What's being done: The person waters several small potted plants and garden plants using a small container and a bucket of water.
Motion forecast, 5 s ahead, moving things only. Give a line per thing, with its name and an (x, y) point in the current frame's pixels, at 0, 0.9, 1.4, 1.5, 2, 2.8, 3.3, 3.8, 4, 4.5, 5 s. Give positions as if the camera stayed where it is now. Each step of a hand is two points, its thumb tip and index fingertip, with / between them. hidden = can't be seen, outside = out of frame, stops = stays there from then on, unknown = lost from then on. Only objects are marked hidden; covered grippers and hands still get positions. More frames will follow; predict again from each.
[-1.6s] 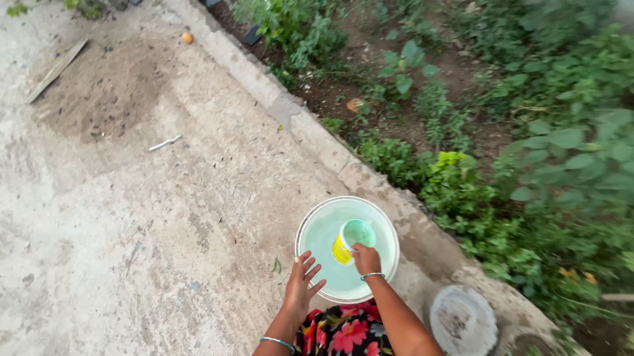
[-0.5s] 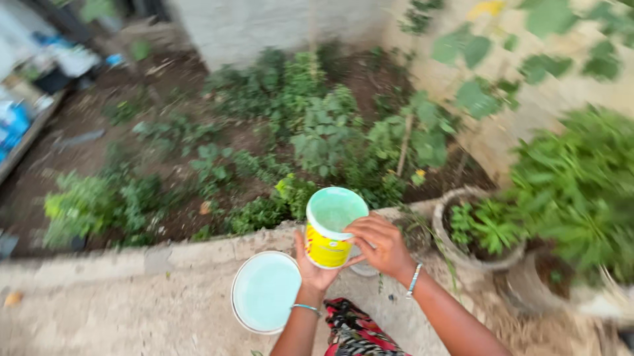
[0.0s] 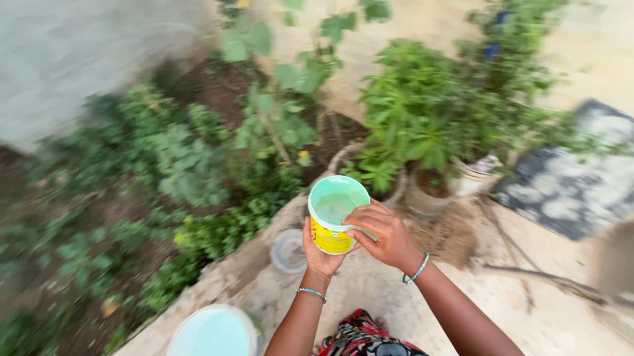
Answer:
small yellow plastic tub with mint-green interior: (337, 214) (410, 128) (405, 72) (407, 61) (406, 43) (412, 24) (420, 8) (426, 7) (427, 6) (423, 8) (404, 14)
left hand: (306, 215)/(333, 204) (381, 125)/(409, 124) (377, 70)/(399, 68) (378, 62)/(401, 59) (382, 45)/(401, 41) (385, 19)/(403, 22) (397, 2)/(410, 9) outside/(416, 6) outside/(417, 5) outside/(412, 7) (380, 6)/(393, 13)
right hand: (350, 233)/(347, 224) (456, 79)/(442, 79) (442, 24)/(429, 25) (442, 15)/(429, 15) (540, 61)/(532, 79) (448, 0)/outside (442, 14)/(439, 6) (445, 18)/(444, 10) (446, 18)/(444, 10) (441, 17)/(438, 10) (418, 24)/(416, 16)

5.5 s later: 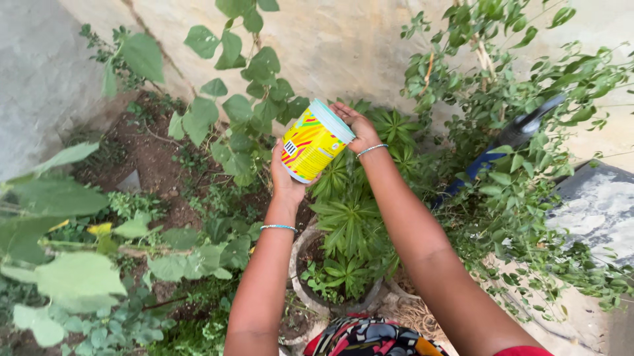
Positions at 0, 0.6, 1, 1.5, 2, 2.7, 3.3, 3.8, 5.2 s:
small yellow plastic tub with mint-green interior: (315, 141) (361, 107) (388, 124) (379, 154) (350, 171) (358, 169) (372, 144) (374, 132) (383, 126)
left hand: (278, 141)/(301, 138) (324, 101)/(346, 103) (353, 113)/(373, 119) (342, 144)/(364, 148) (314, 162)/(332, 164) (322, 160)/(341, 163) (341, 132)/(352, 140) (342, 121)/(347, 124) (356, 115)/(351, 117)
right hand: (341, 117)/(336, 104) (390, 84)/(386, 76) (424, 104)/(422, 98) (417, 137)/(416, 125) (379, 150)/(377, 134) (385, 149)/(383, 133) (399, 128)/(400, 116) (400, 120)/(401, 109) (416, 112)/(404, 105)

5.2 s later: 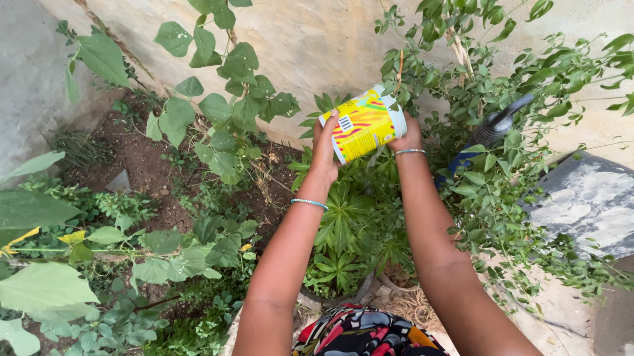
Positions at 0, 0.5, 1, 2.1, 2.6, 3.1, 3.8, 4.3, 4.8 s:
small yellow plastic tub with mint-green interior: (363, 124) (350, 124) (359, 124) (352, 132) (371, 132) (317, 178) (273, 286) (293, 326) (274, 349)
left hand: (335, 113)/(331, 115) (312, 120)/(334, 123) (332, 112)/(330, 113) (322, 124)/(324, 126) (355, 123)/(311, 117) (274, 197)/(299, 181) (230, 305)/(260, 287) (257, 351)/(266, 329) outside
right hand: (400, 107)/(388, 100) (398, 93)/(394, 91) (392, 100)/(377, 97) (385, 108)/(374, 103) (393, 106)/(375, 99) (359, 129)/(358, 129) (317, 199)/(316, 212) (340, 257)/(333, 258) (291, 295)/(281, 298)

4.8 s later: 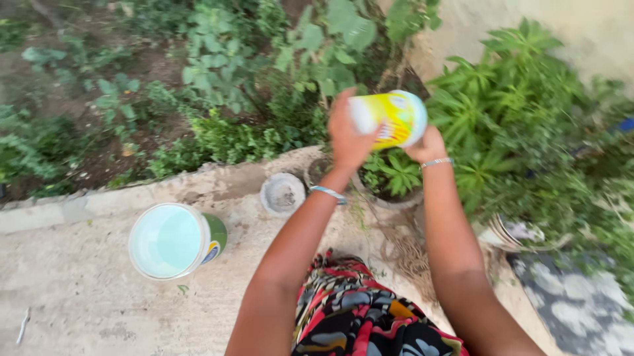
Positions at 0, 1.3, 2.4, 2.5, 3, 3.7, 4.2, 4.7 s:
small yellow plastic tub with mint-green interior: (388, 120) (138, 227) (185, 235) (176, 234) (103, 235) (151, 232) outside outside
left hand: (380, 124)/(351, 90) (66, 313)/(84, 307) (120, 291)/(131, 284) (120, 293)/(131, 285) (79, 269)/(99, 262) (142, 207)/(181, 212) (311, 350)/outside outside
right hand: (412, 110)/(400, 109) (145, 216)/(145, 217) (182, 225)/(188, 222) (171, 230)/(175, 226) (113, 234)/(111, 229) (123, 276)/(126, 268) outside outside

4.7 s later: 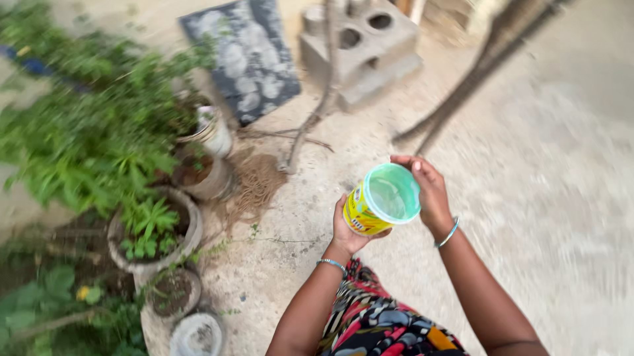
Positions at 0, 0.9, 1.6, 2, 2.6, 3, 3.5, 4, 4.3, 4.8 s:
small yellow plastic tub with mint-green interior: (381, 200) (567, 203) (618, 104) (622, 52) outside outside outside outside outside outside
left hand: (343, 195)/(375, 192) (531, 179)/(567, 192) (587, 85)/(616, 99) (591, 37)/(619, 48) outside outside outside outside outside outside
right hand: (414, 162)/(398, 162) outside/(624, 171) outside outside outside outside outside outside outside outside

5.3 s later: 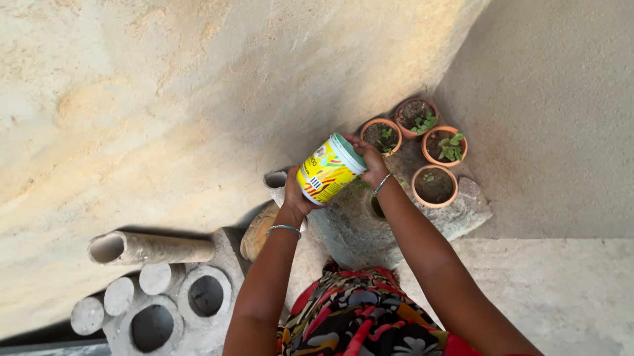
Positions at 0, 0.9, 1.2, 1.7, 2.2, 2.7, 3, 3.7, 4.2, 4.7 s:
small yellow plastic tub with mint-green interior: (330, 170) (324, 163) (319, 169) (328, 168) (319, 158) (309, 157) (298, 158) (286, 158) (284, 156) (290, 158)
left hand: (297, 165)/(319, 165) (289, 156)/(314, 159) (284, 162)/(309, 167) (292, 161)/(316, 166) (282, 153)/(307, 158) (272, 155)/(299, 158) (260, 157)/(287, 157) (248, 159)/(276, 158) (247, 157)/(274, 156) (253, 158)/(279, 158)
right hand: (351, 147)/(343, 137) (350, 138)/(338, 132) (343, 147)/(334, 140) (352, 143)/(343, 137) (342, 134)/(332, 126) (332, 131)/(322, 126) (320, 132)/(311, 127) (308, 132)/(299, 127) (307, 130)/(297, 127) (312, 135)/(303, 130)

